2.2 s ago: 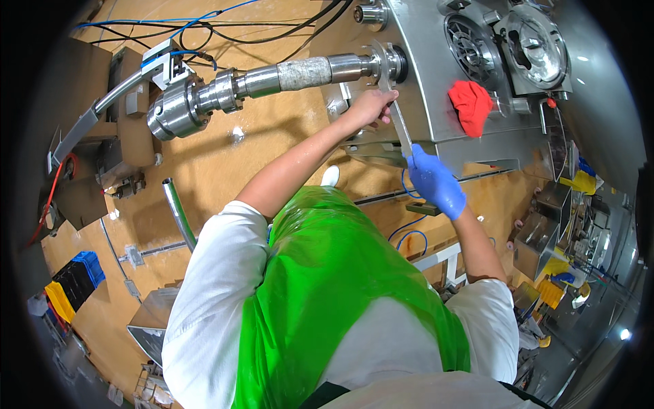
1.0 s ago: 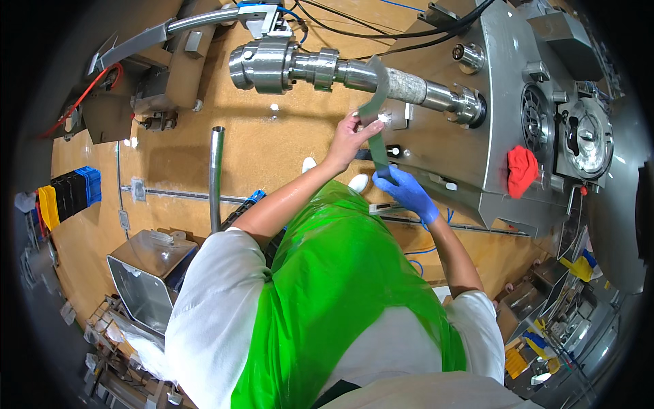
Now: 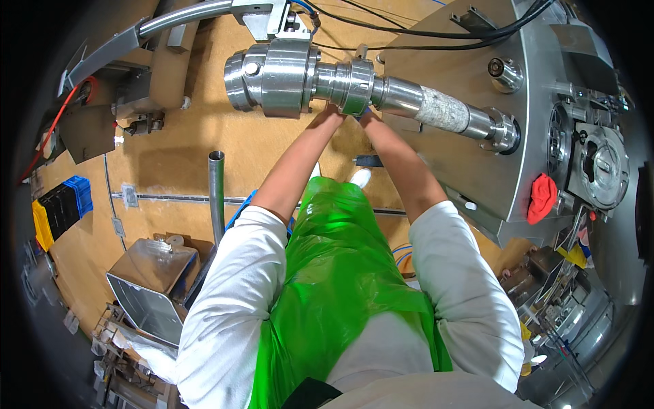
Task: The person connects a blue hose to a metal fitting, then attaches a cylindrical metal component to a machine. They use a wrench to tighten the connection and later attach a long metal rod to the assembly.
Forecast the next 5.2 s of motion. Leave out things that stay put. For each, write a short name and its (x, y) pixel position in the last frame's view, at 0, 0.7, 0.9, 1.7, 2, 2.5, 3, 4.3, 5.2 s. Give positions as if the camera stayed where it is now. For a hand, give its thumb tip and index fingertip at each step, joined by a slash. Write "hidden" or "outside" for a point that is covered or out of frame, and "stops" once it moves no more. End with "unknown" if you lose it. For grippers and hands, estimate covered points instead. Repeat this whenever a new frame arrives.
steel hook wrench: (341, 149) (331, 149) (328, 149) (341, 130) (413, 201) (537, 251) (513, 197) hidden hidden
threaded steel ring nut: hidden hidden hidden hidden hidden hidden hidden (248, 297) (217, 267)
left hand: (357, 96)/(353, 93) (360, 107)/(352, 106) (355, 121)/(337, 125) (342, 101)/(339, 111) (421, 184)/(423, 204) (417, 203)/(413, 194) (344, 244)/(337, 235) (248, 286)/(249, 292) (228, 281)/(229, 269)
right hand: (335, 96)/(339, 95) (319, 130)/(321, 125) (312, 136)/(313, 127) (335, 136)/(338, 139) (415, 240)/(423, 233) (519, 254)/(513, 258) (521, 204)/(521, 211) (316, 212)/(324, 207) (222, 276)/(220, 260)

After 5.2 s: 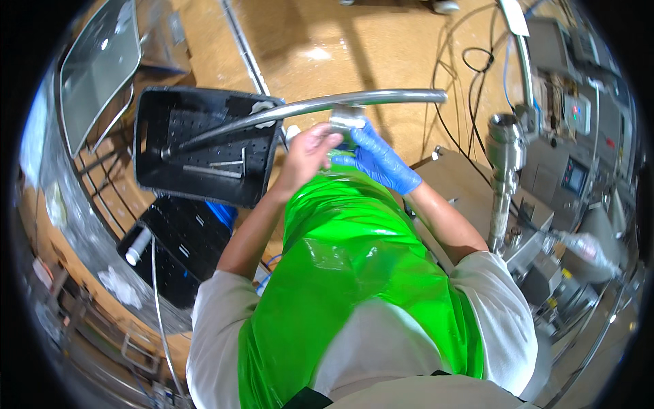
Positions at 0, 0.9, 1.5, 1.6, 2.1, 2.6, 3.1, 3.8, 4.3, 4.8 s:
long steel tube: (296, 108) (290, 102) (78, 147) (79, 186) (103, 281) (155, 241) (156, 237) (154, 239) (120, 246) (85, 195)
threaded steel ring nut: (347, 119) (428, 80) (145, 205) (118, 229) (147, 203) (214, 137) (146, 137) (149, 128) (165, 124) (139, 139)
clear plastic sheet: hidden hidden hidden hidden hidden hidden hidden (159, 97) outside outside
left hand: (338, 139)/(342, 133) (379, 101)/(362, 70) (65, 215)/(58, 216) (78, 219)/(72, 219) (89, 284)/(89, 283) (109, 277)/(110, 264) (107, 287)/(109, 273) (106, 258)/(110, 254) (92, 225)/(95, 229) (80, 179)/(80, 185)
right hand: (359, 133)/(351, 119) (416, 90)/(423, 62) (114, 242)/(74, 213) (118, 238)/(82, 211) (157, 209)/(137, 190) (224, 143)/(208, 125) (227, 125)/(237, 103) (174, 62)/(177, 61) outside outside

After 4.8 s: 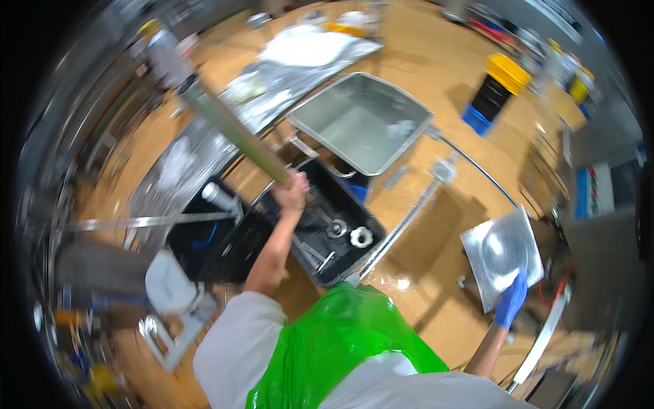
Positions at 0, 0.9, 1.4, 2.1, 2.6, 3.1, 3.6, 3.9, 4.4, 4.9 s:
long steel tube: (264, 158) (428, 92) (519, 125) (520, 138) (510, 160) (523, 219) (498, 283) (500, 298) (504, 303) (501, 306)
threaded steel ring nut: (336, 228) (471, 205) (538, 215) (529, 213) (484, 256) (484, 318) (465, 387) (463, 400) (459, 404) (469, 388)
left hand: (297, 175)/(293, 176) (427, 16)/(413, 25) (524, 83)/(513, 85) (525, 104)/(525, 110) (538, 91)/(537, 99) (552, 128)/(547, 134) (516, 168)/(510, 173) (519, 193)/(514, 194) (526, 209)/(521, 210) (524, 218)/(519, 219)

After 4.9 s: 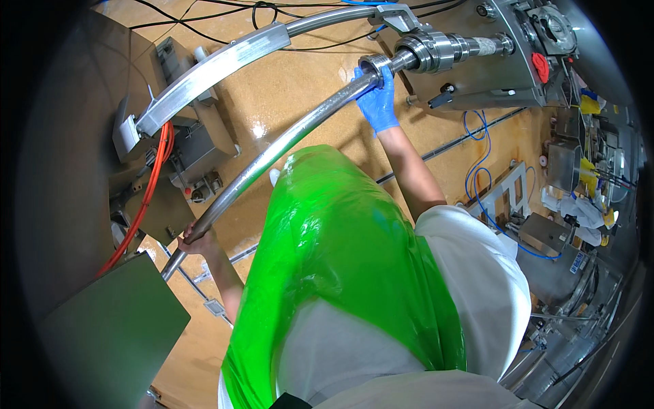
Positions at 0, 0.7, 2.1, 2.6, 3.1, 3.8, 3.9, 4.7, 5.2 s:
long steel tube: (272, 155) (273, 157) (282, 147) (284, 145) (279, 147) (278, 150) (279, 149) (276, 145) (273, 151)
threaded steel ring nut: (374, 71) (398, 59) stops
right hand: (387, 67)/(371, 62) (424, 71)/(388, 55) (410, 69)/(382, 57) (413, 71)/(384, 55) (417, 67)/(391, 54) (418, 70)/(387, 56) (410, 59)/(390, 57) (417, 72)/(386, 52) (417, 77)/(383, 57)

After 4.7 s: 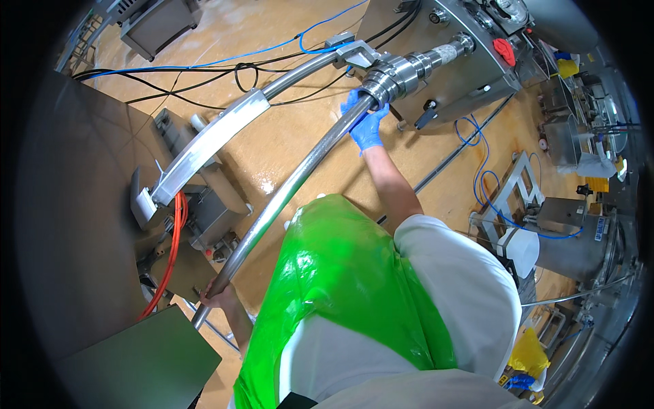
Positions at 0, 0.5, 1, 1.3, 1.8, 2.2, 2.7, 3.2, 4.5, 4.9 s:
left hand: (199, 292)/(205, 293) (199, 297)/(206, 298) (210, 297)/(218, 298) (206, 297)/(214, 298) (205, 297)/(211, 296) (206, 297)/(213, 297) (208, 297)/(214, 297) (207, 298)/(214, 298) (205, 302)/(212, 303) (202, 303)/(209, 304)

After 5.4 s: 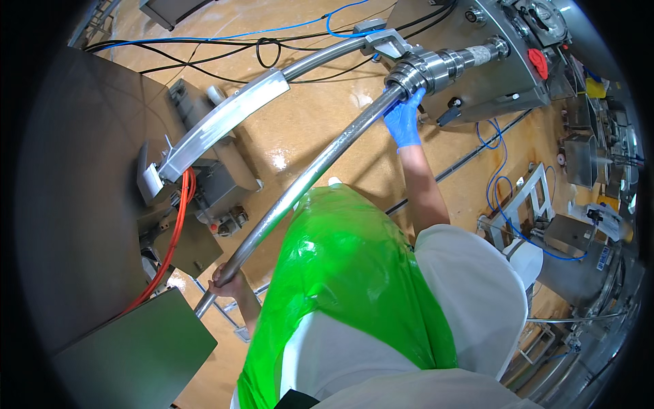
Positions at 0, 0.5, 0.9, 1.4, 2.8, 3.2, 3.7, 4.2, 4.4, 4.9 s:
long steel tube: (291, 195) (292, 189) (289, 191) (298, 190) (178, 179) (187, 166) (219, 178) (199, 251) stops
threaded steel ring nut: (399, 86) (403, 85) (401, 86) (413, 84) hidden hidden hidden hidden hidden hidden
white lobed plastic collar: hidden hidden hidden hidden (378, 276) (375, 263) (394, 315) (240, 322) (224, 317) (213, 340)
left hand: (208, 279)/(214, 281) (207, 275)/(213, 275) (207, 275)/(213, 274) (219, 281)/(224, 265) (385, 274)/(390, 271) (377, 262)/(381, 263) (398, 314)/(397, 313) (248, 335)/(236, 336) (225, 336)/(216, 331) (202, 349)/(201, 335)
right hand: (423, 91)/(394, 84) (426, 93)/(393, 78) (424, 95)/(392, 79) (405, 90)/(407, 80) (238, 207)/(220, 204) (244, 199)/(226, 192) (256, 221)/(234, 213) (242, 329)/(220, 320) (227, 320)/(209, 315) (213, 343)/(188, 335)

